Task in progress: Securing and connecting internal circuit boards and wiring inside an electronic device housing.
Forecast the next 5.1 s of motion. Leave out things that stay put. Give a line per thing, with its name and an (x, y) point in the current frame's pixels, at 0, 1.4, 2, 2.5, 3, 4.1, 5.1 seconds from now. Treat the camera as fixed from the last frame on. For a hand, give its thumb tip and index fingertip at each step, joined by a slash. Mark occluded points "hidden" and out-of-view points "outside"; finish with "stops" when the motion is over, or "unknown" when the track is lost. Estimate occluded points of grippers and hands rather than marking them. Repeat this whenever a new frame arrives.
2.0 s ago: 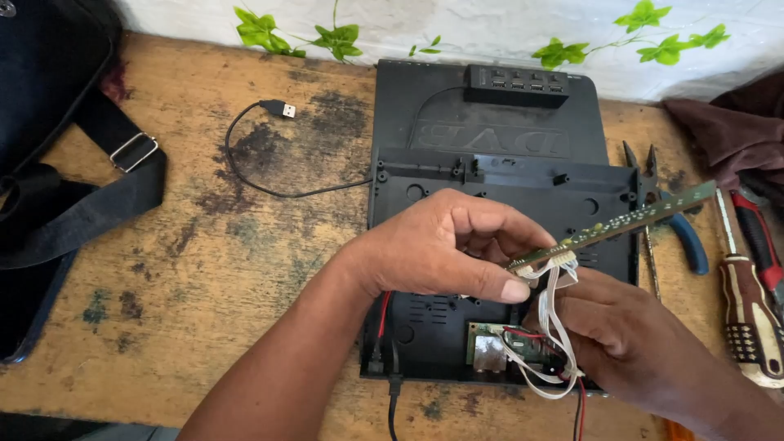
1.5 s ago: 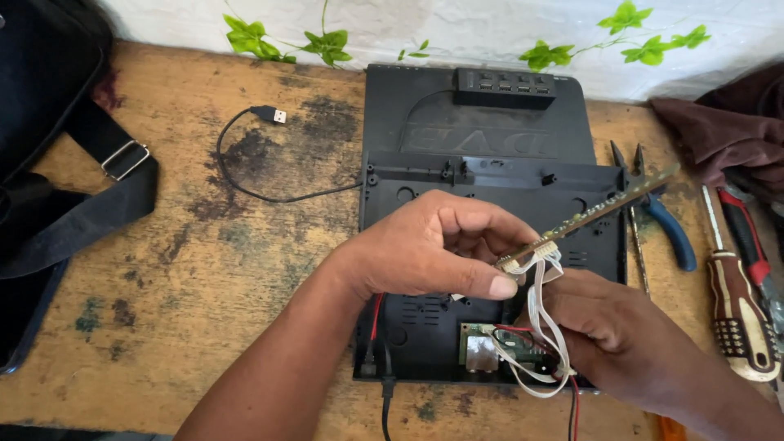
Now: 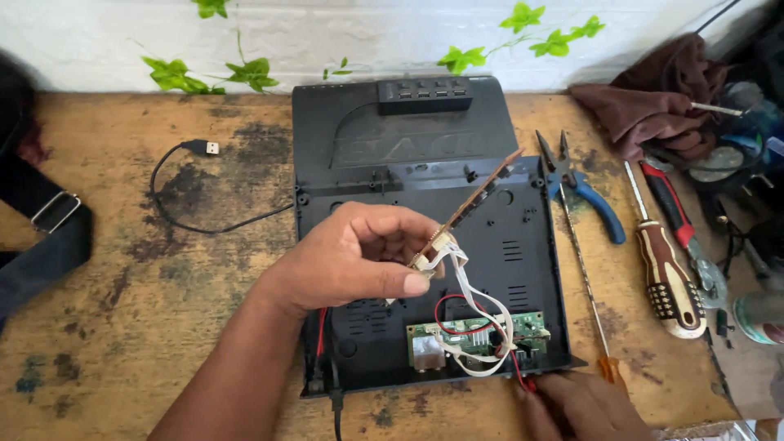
narrow brown and green circuit board with white cables: (456, 219) (448, 200) (434, 187) (424, 179) (425, 180) (428, 186) (430, 187)
red and black wire: (478, 309) (478, 307) (486, 296) (476, 288) (475, 285) (478, 289) (469, 285)
left hand: (425, 284)/(450, 247) (422, 273)/(443, 238) (418, 263)/(436, 223) (419, 247)/(431, 210) (421, 249)/(432, 214) (424, 252)/(435, 217) (423, 251)/(437, 219)
right hand: (527, 390)/(533, 377) (557, 397)/(554, 374) (570, 327)/(573, 318) (547, 339)/(552, 341) (532, 334)/(542, 294) (566, 335)/(554, 316) (548, 342)/(563, 344)

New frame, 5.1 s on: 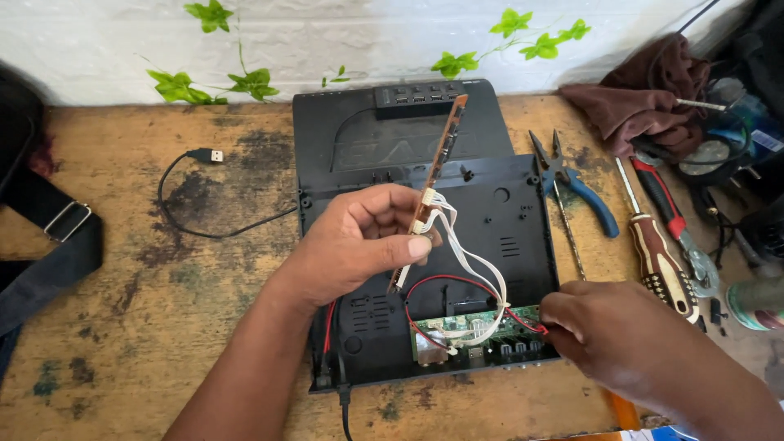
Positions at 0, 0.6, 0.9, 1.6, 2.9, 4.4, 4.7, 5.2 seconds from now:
long orange-handled screwdriver: (582, 276) (582, 276) (582, 276) (582, 276) (629, 305) outside outside outside
left hand: (426, 246)/(438, 216) (425, 245)/(437, 215) (425, 247)/(436, 217) (431, 249)/(440, 219) (430, 255)/(439, 221) (432, 252)/(434, 233) (429, 252)/(428, 232) (431, 247)/(429, 226)
right hand: (549, 334)/(564, 335) (564, 326)/(550, 329) (554, 323)/(549, 339) (554, 326)/(545, 334) (647, 335)/(587, 308) (608, 326)/(583, 316) (634, 325)/(617, 322) (614, 321)/(594, 312)

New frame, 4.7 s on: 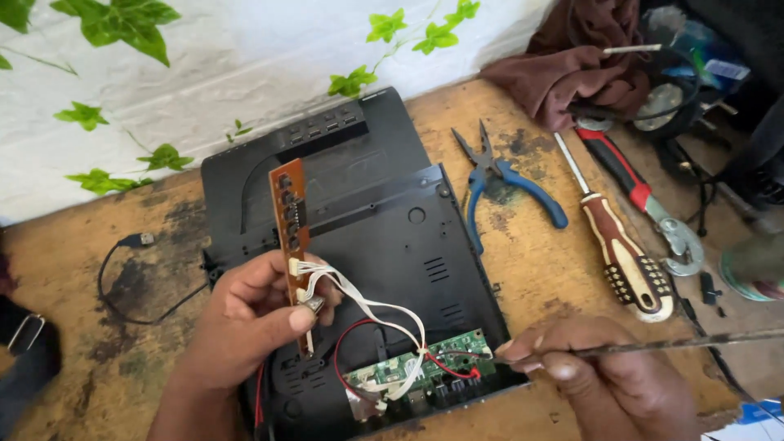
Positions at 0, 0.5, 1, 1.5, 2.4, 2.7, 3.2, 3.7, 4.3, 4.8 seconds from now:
narrow brown and green circuit board with white cables: (294, 247) (293, 247) (288, 247) (289, 246) (298, 242) (307, 249) (311, 247) (314, 245) (316, 248) (316, 255)
long orange-handled screwdriver: (680, 344) (662, 338) (664, 346) (671, 336) (691, 378) (681, 386) (624, 390) (559, 418) outside outside
left hand: (311, 314)/(322, 285) (311, 308)/(324, 276) (310, 310)/(321, 275) (310, 311)/(321, 274) (319, 305)/(328, 274) (324, 308)/(334, 284) (321, 310)/(334, 268) stops
right hand: (554, 356)/(539, 351) (548, 344)/(529, 334) (549, 342)/(528, 341) (543, 342)/(522, 338) (556, 355)/(531, 350) (568, 362)/(540, 342) (571, 383)/(555, 362) (489, 417)/(464, 388) (402, 426)/(385, 413) (421, 418)/(394, 404)

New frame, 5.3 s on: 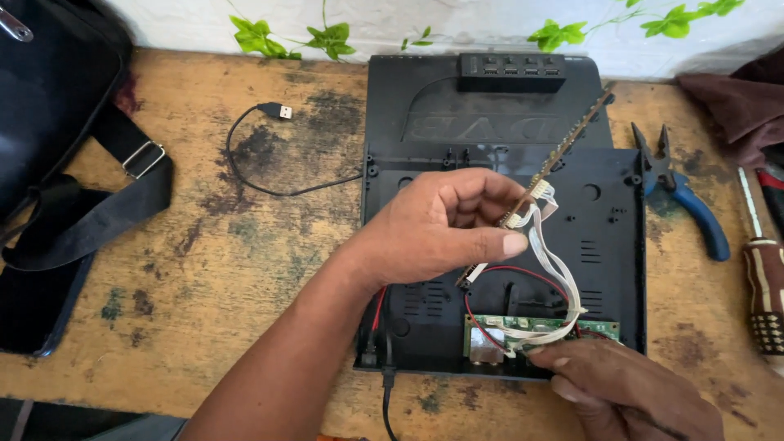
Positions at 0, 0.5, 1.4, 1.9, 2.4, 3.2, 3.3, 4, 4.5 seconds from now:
long orange-handled screwdriver: (662, 428) (734, 416) (728, 433) outside outside (664, 424) (664, 424) (655, 424) (640, 428)
right hand: (571, 388)/(548, 359) (587, 365)/(570, 350) (572, 367)/(554, 349) (558, 390)/(548, 377) (554, 364)/(535, 354) (559, 356)/(542, 339) (557, 355)/(543, 339) (546, 348)/(529, 332) (538, 358)/(519, 343)

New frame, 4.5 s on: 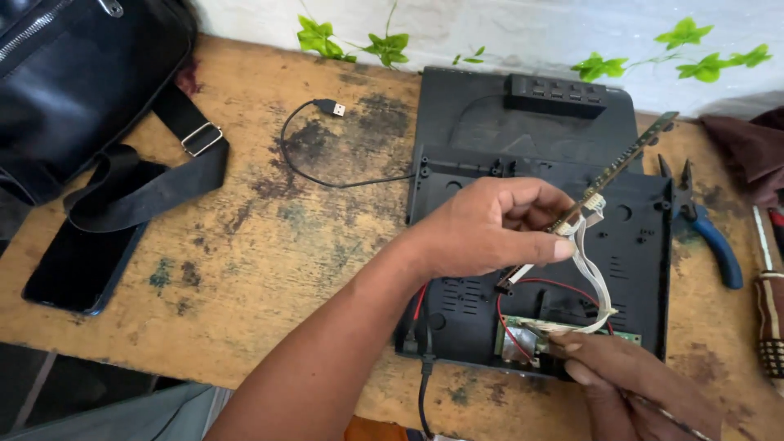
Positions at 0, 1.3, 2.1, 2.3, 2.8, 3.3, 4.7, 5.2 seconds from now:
narrow brown and green circuit board with white cables: (592, 196) (588, 201) (593, 196) (593, 197) (593, 198) (596, 199) (613, 186) (611, 187)
long orange-handled screwdriver: (676, 420) (697, 415) (690, 380) hidden hidden hidden hidden hidden
right hand: (579, 354)/(561, 340) (578, 351)/(558, 333) (593, 341)/(569, 329) (597, 382)/(564, 352) (583, 393)/(563, 346) (573, 387)/(556, 353) unknown

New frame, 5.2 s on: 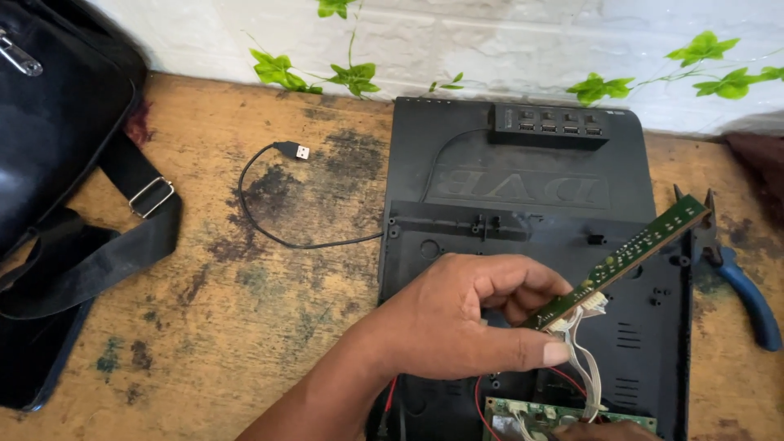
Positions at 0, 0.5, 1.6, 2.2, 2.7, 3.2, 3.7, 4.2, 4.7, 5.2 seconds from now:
narrow brown and green circuit board with white cables: (610, 271) (599, 276) (602, 285) (605, 281) (608, 280) (600, 288) (582, 298) (591, 287) (562, 296) (505, 339)
left hand: (553, 342)/(574, 297) (548, 347)/(573, 289) (543, 351)/(574, 288) (552, 355)/(573, 298) (557, 354)/(576, 306) (564, 358)/(577, 306) (561, 361)/(574, 307) (577, 361)/(578, 288) (585, 351)/(568, 270) (492, 389)/(469, 302)

